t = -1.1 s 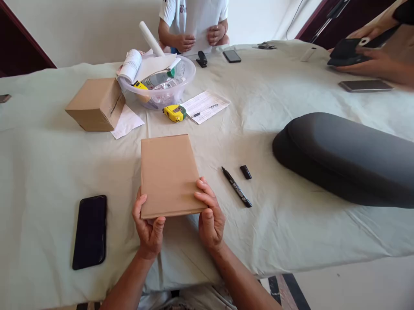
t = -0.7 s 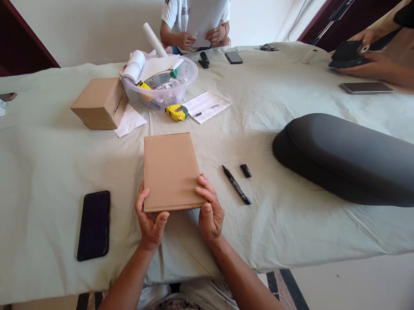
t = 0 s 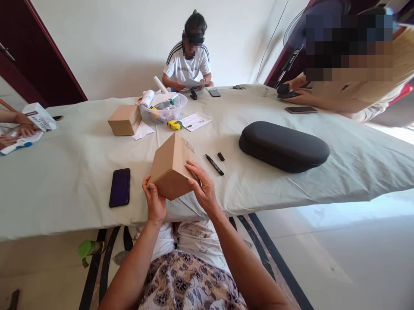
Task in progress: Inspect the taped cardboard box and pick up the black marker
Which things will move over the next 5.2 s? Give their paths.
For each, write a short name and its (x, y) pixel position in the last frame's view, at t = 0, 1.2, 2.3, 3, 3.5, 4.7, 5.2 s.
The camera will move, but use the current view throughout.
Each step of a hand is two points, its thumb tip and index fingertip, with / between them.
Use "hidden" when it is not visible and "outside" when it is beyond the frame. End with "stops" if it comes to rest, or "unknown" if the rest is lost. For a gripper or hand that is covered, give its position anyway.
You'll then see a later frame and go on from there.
taped cardboard box with marker scribbles: (175, 166) (167, 160) (175, 154) (178, 154) (174, 151) (172, 148) (172, 146)
left hand: (150, 183)/(149, 175) (154, 169)/(153, 161) (164, 168)/(155, 154) (177, 176)/(157, 153) (175, 173)/(161, 156) (173, 169)/(162, 153) (173, 169)/(162, 153)
right hand: (188, 177)/(185, 165) (180, 186)/(182, 168) (184, 182)/(189, 159) (187, 179)/(189, 162) (190, 172)/(192, 157) (184, 165)/(182, 156) (187, 165)/(184, 156)

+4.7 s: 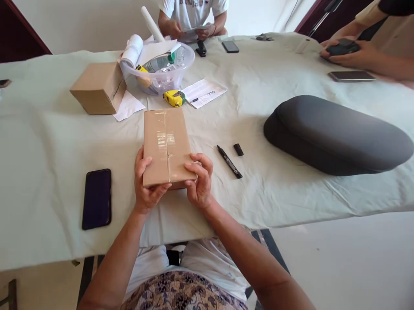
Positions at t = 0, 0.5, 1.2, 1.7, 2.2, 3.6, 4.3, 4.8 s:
taped cardboard box with marker scribbles: (168, 149) (168, 144) (168, 157) (169, 162) (168, 168) (166, 167) (166, 151) (175, 146)
left hand: (170, 183)/(151, 157) (170, 183)/(152, 157) (142, 183)/(121, 157) (156, 194)/(142, 163) (123, 171)/(125, 149) (165, 180)/(164, 159) (166, 188)/(155, 156) (171, 182)/(158, 159)
right hand: (187, 178)/(185, 164) (191, 175)/(187, 162) (169, 199)/(165, 185) (174, 176)/(178, 169) (202, 189)/(208, 175) (176, 193)/(201, 157) (186, 179)/(183, 168) (188, 180)/(187, 178)

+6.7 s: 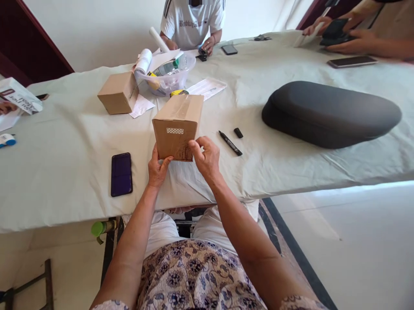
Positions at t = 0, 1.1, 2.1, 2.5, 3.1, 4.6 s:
taped cardboard box with marker scribbles: (178, 127) (174, 129) (167, 134) (167, 135) (165, 134) (171, 133)
left hand: (171, 155)/(158, 140) (174, 155)/(173, 147) (177, 159)/(185, 170) (178, 159)/(185, 169) (176, 156)/(184, 166) (176, 146)/(168, 137)
right hand: (189, 139)/(196, 152) (188, 142)/(190, 129) (182, 138)/(180, 133) (180, 140)/(180, 134) (198, 135)/(197, 120) (194, 154)/(189, 150)

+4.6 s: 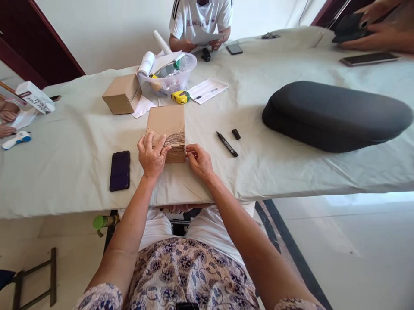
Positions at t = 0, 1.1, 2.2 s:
black marker: (227, 144) (203, 154) (210, 140)
left hand: (171, 146)/(164, 137) (163, 145)/(163, 141) (162, 146)/(162, 141)
right hand: (189, 154)/(185, 150) (199, 163)/(207, 149) (210, 141)/(210, 138)

